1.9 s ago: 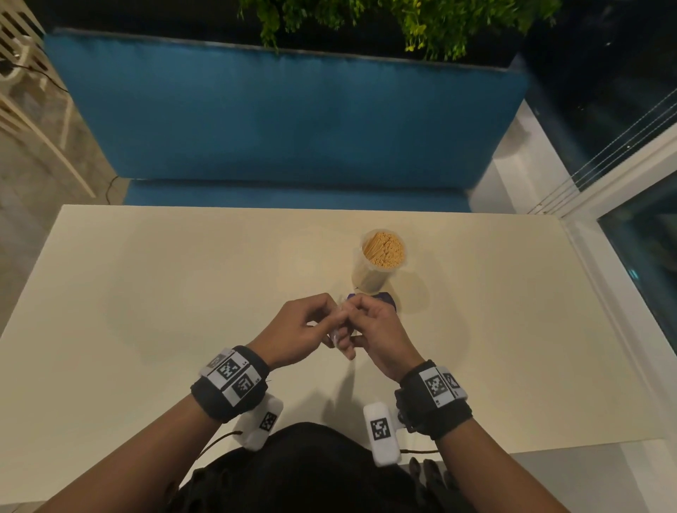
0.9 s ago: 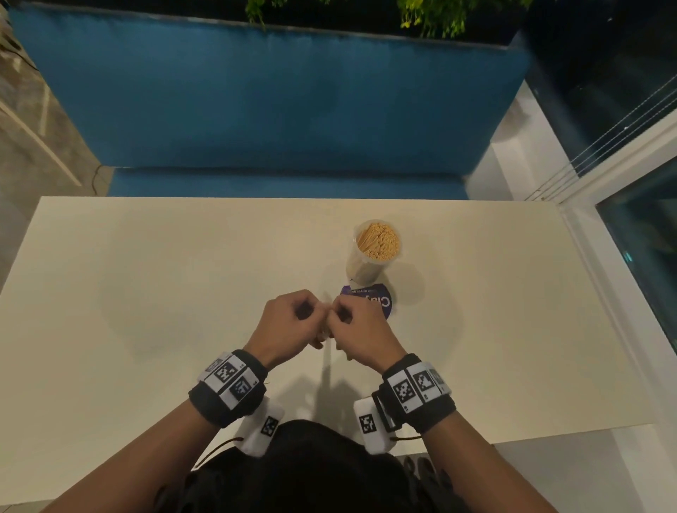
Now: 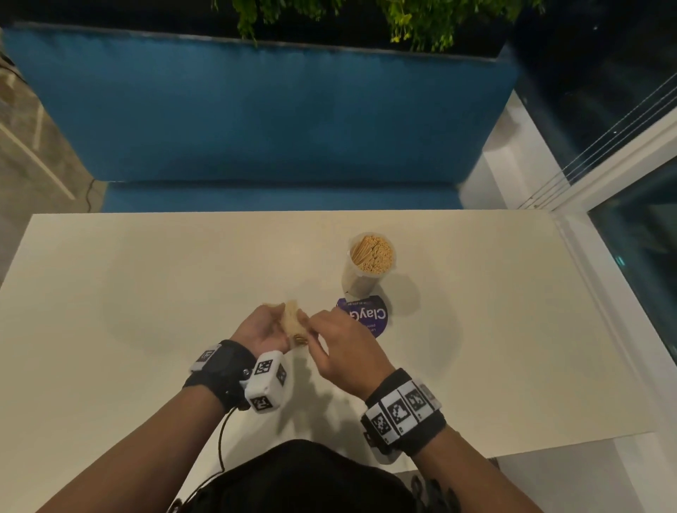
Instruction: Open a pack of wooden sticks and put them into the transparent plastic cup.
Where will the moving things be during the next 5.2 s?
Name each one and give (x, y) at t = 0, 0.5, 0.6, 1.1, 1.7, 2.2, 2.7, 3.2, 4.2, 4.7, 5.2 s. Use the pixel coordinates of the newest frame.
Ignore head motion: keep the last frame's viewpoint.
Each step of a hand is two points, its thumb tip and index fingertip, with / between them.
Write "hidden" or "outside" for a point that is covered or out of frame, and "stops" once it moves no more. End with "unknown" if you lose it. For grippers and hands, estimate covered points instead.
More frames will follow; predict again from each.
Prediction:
clear plastic bag: (292, 320) (282, 249) (282, 248) (295, 247) (289, 233) (257, 220) (246, 232) (300, 319) hidden hidden hidden
bundle of wooden sticks: (292, 320) (281, 250) (283, 252) (308, 276) (313, 297) (302, 302) (298, 299) (375, 352) (339, 298) (371, 256) (381, 253)
left hand: (288, 308)/(298, 309) (316, 240)/(310, 257) (315, 236)/(311, 254) (325, 229)/(315, 253) (318, 222)/(309, 225) (277, 192)/(274, 226) (268, 210)/(267, 235) (315, 333)/(276, 320) (317, 288)/(318, 282) (327, 244)/(341, 253) (380, 283)/(355, 242)
right hand: (308, 332)/(308, 330) (325, 286)/(302, 280) (316, 287)/(298, 283) (316, 292)/(303, 288) (320, 294)/(307, 294) (311, 295)/(289, 300) (301, 320)/(300, 322) (376, 368)/(373, 377) (358, 308)/(353, 295) (405, 267)/(402, 258) (407, 246)/(402, 244)

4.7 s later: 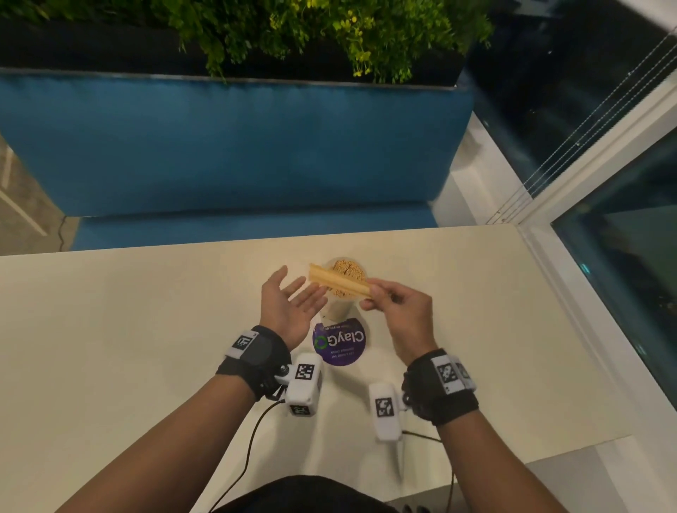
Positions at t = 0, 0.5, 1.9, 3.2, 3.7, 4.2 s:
left hand: (297, 272)/(312, 279) (352, 306)/(326, 267) (339, 293)/(323, 259) (339, 296)/(323, 259) (321, 311)/(302, 268) (274, 380)/(268, 378)
right hand: (373, 290)/(370, 281) (376, 269)/(371, 267) (330, 288)/(335, 265) (339, 286)/(339, 266) (326, 294)/(339, 267) (310, 336)/(304, 320)

